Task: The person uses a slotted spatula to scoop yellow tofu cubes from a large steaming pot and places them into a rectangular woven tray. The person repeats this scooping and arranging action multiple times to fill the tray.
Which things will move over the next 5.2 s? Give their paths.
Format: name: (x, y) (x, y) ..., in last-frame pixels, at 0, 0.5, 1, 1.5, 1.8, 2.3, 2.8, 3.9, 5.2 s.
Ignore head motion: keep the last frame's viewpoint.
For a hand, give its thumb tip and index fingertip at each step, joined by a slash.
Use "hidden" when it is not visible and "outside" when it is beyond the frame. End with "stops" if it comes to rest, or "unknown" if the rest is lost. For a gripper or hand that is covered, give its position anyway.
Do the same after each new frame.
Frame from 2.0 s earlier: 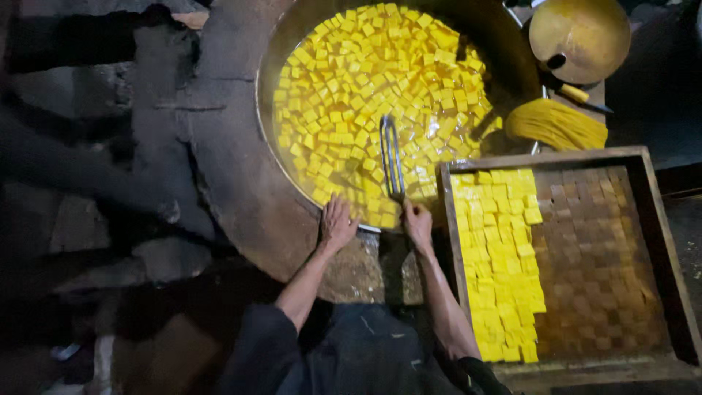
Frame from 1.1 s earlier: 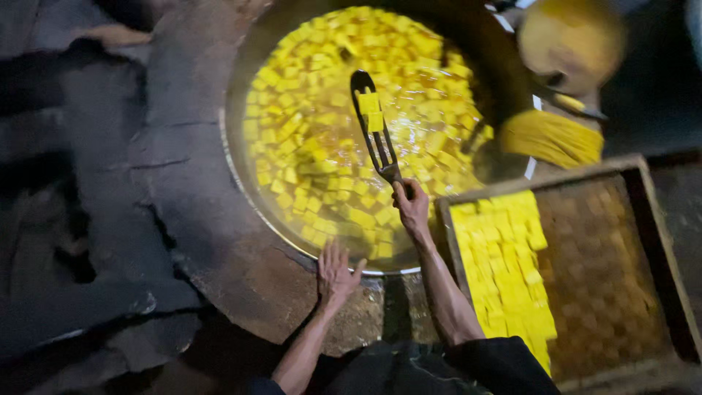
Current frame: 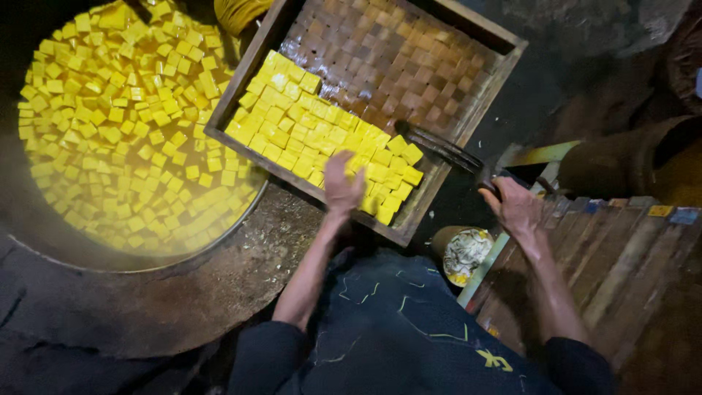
slotted metal spatula: (450, 154) (478, 164) (253, 119) (166, 157) (133, 140) (277, 117) (453, 187) (457, 94) (138, 153)
yellow tofu cube: hidden hidden hidden hidden (106, 126) (252, 92) (433, 154) hidden hidden
left hand: (362, 167)/(351, 152) (416, 176)/(412, 150) (195, 231)/(180, 230) (214, 217)/(194, 217) (220, 218)/(200, 217) (216, 220)/(203, 217) (352, 182)/(348, 172) (243, 217)/(241, 220) (220, 234)/(208, 236)
right hand: (480, 193)/(493, 187) (490, 208)/(496, 208) (303, 166)/(307, 165) (177, 169)/(197, 169) (151, 159)/(169, 161) (332, 168)/(337, 161) (460, 252)/(470, 240) (461, 148)/(455, 152) (171, 167)/(184, 169)

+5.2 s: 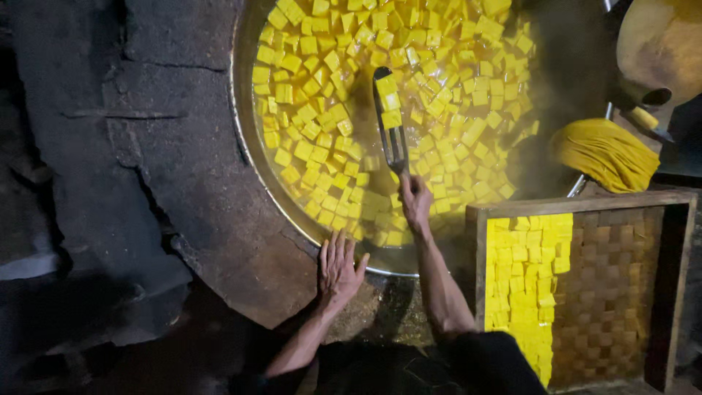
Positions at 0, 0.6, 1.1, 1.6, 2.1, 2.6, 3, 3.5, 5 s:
slotted metal spatula: (392, 126) (395, 201) (340, 145) (546, 270) (578, 330) (590, 337) (588, 327) (408, 199) (391, 162)
row of yellow tofu cubes: (388, 102) (388, 190) (338, 136) (551, 252) (571, 307) (563, 301) stops
left hand: (365, 257)/(350, 239) (368, 256)/(352, 238) (366, 252)/(350, 235) (370, 250)/(352, 233) (458, 301)/(452, 280) (513, 351)/(520, 325) (417, 285)/(406, 263) (367, 251)/(350, 228) (366, 253)/(350, 233)
right hand: (402, 173)/(400, 179) (404, 215)/(417, 216) (367, 182)/(367, 192) (536, 327)/(536, 322) (568, 375)/(587, 369) (561, 380)/(577, 375) (561, 379)/(575, 372) (422, 243)/(418, 249) (402, 195)/(402, 211)

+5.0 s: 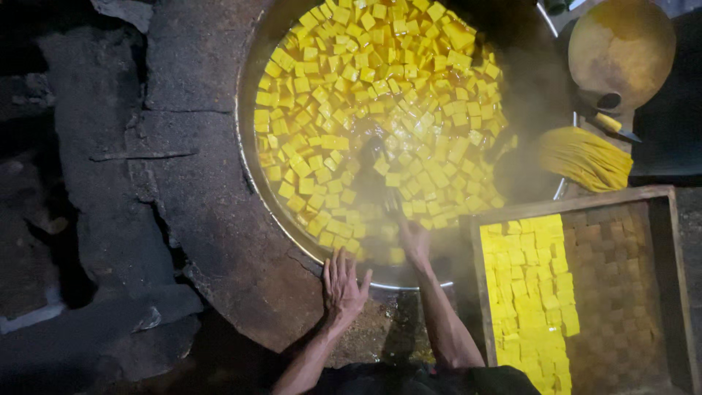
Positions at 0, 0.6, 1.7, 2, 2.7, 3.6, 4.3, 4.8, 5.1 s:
slotted metal spatula: (384, 184) (372, 161) (399, 177) (391, 203) (362, 155) (584, 385) outside outside (592, 316)
row of yellow tofu cubes: hidden hidden (400, 178) (389, 199) (351, 130) (582, 357) (575, 370) stops
left hand: (369, 272)/(352, 255) (369, 272)/(353, 248) (367, 272)/(352, 256) (368, 273)/(353, 255) (361, 271)/(354, 259) (408, 290)/(408, 277) (517, 348)/(523, 338) (500, 339)/(502, 332) (392, 295)/(386, 284)
right hand: (397, 213)/(399, 229) (378, 170)/(379, 185) (413, 223)/(419, 220) (409, 234)/(413, 235) (379, 183)/(381, 188) outside outside outside (555, 382)/(551, 376)

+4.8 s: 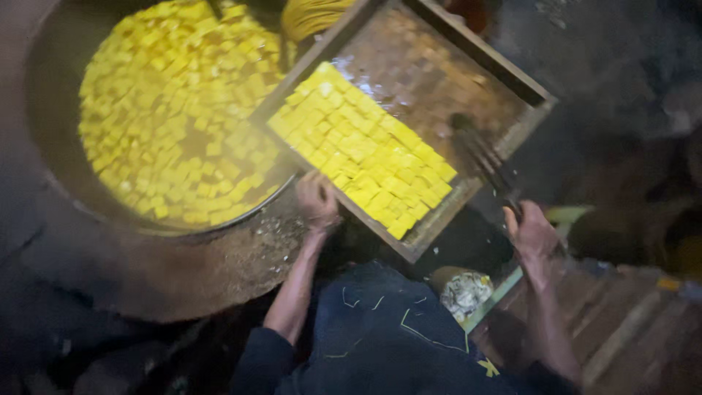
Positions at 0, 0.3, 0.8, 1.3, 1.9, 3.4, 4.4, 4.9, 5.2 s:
slotted metal spatula: (486, 162) (385, 108) (210, 175) (174, 160) (193, 150) (206, 149) (280, 62) (369, 76) (371, 84)
row of yellow tofu cubes: hidden hidden hidden hidden (202, 151) (213, 147) (275, 53) (363, 74) (356, 78)
left hand: (328, 181)/(323, 174) (231, 214)/(218, 210) (220, 210)/(202, 203) (239, 224)/(226, 211) (238, 213)/(228, 211) (242, 215)/(230, 212) (220, 214)/(212, 211) (280, 197)/(274, 193) (293, 197)/(286, 193)
right hand: (507, 210)/(519, 206) (406, 179)/(408, 177) (231, 184)/(250, 186) (171, 172)/(189, 177) (212, 167)/(224, 172) (219, 159)/(235, 162) (321, 104)/(330, 98) (401, 117)/(402, 100) (397, 124)/(399, 107)

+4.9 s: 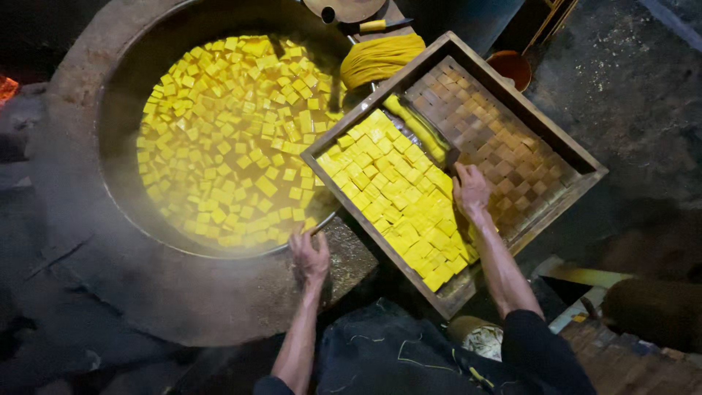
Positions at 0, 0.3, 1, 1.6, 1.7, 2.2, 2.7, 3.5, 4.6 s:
slotted metal spatula: (423, 132) (425, 139) (442, 117) (444, 161) (456, 148) (261, 182) (260, 188) (226, 157) (242, 167)
left hand: (321, 237)/(315, 232) (335, 239)/(328, 233) (335, 243)/(329, 237) (321, 248)/(315, 244) (313, 245)/(307, 242) (264, 237)/(254, 231) (278, 243)/(269, 239) stops
right hand: (451, 173)/(454, 157) (446, 180)/(450, 164) (457, 157)/(461, 146) (472, 206)/(473, 191) (475, 203)/(477, 188) (292, 205)/(304, 214) (265, 194)/(280, 196) (231, 165)/(238, 176) (249, 177)/(264, 173)

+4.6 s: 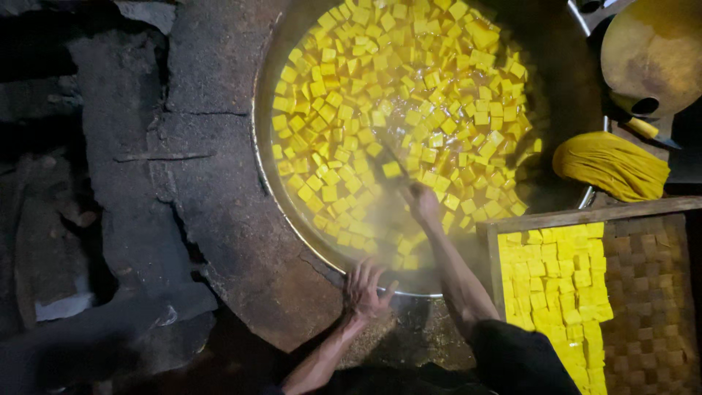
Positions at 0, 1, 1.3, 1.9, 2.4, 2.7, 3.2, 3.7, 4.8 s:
slotted metal spatula: (394, 165) (387, 125) (402, 163) (403, 155) (507, 132) (611, 299) (637, 379) outside (404, 200)
row of yellow tofu cubes: (391, 168) (382, 111) (401, 151) (399, 145) (488, 107) (593, 272) (602, 345) (603, 356) (603, 356)
left hand: (395, 285)/(384, 267) (392, 280)/(379, 263) (391, 281)/(380, 262) (378, 278)/(375, 258) (382, 272)/(376, 255) (441, 315)/(439, 293) (506, 388)/(511, 371) (472, 376)/(471, 360) (406, 284)/(387, 261)
right hand: (397, 184)/(408, 185) (390, 149)/(394, 151) (410, 204)/(410, 206) (404, 176)/(405, 186) (504, 212)/(497, 212) (614, 367)/(613, 359) outside outside (417, 230)/(419, 240)

